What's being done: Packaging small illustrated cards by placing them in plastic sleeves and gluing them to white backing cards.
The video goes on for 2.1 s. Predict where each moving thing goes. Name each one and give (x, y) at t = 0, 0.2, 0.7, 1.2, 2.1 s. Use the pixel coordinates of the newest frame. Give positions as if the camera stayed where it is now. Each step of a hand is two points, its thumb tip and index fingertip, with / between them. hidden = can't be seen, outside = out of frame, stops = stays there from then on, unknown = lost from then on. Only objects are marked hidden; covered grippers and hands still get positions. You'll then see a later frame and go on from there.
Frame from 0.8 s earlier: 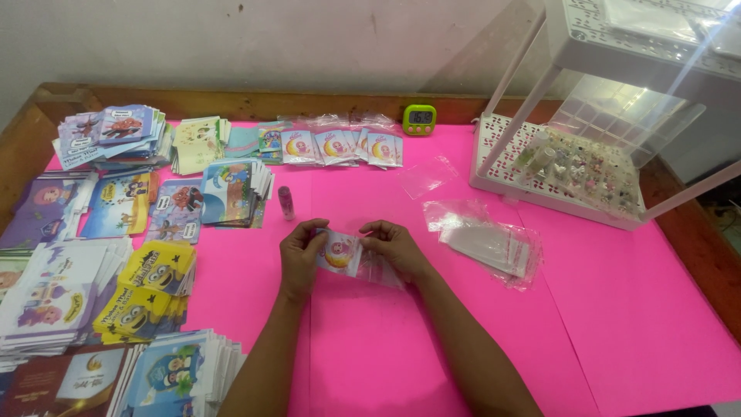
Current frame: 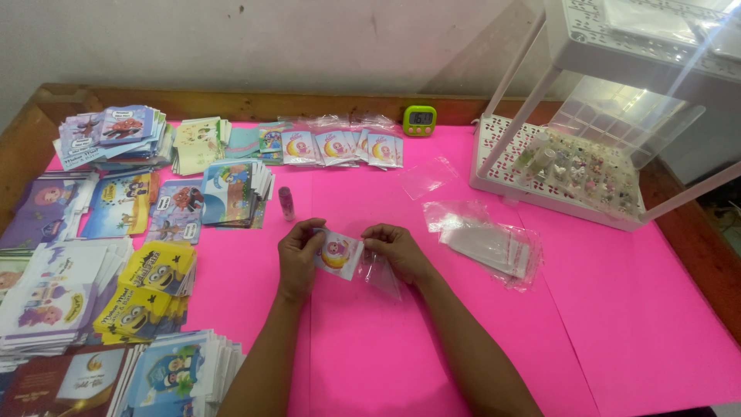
small card with crescent moon illustration: (338, 254) (340, 255) (337, 254) (343, 256) (353, 240)
clear plastic sleeve: (379, 272) (380, 273) (377, 271) (365, 284) (365, 269)
right hand: (363, 243)/(362, 236) (362, 244)/(361, 235) (354, 250)/(355, 239) (351, 263)/(350, 242) (355, 251)/(360, 223)

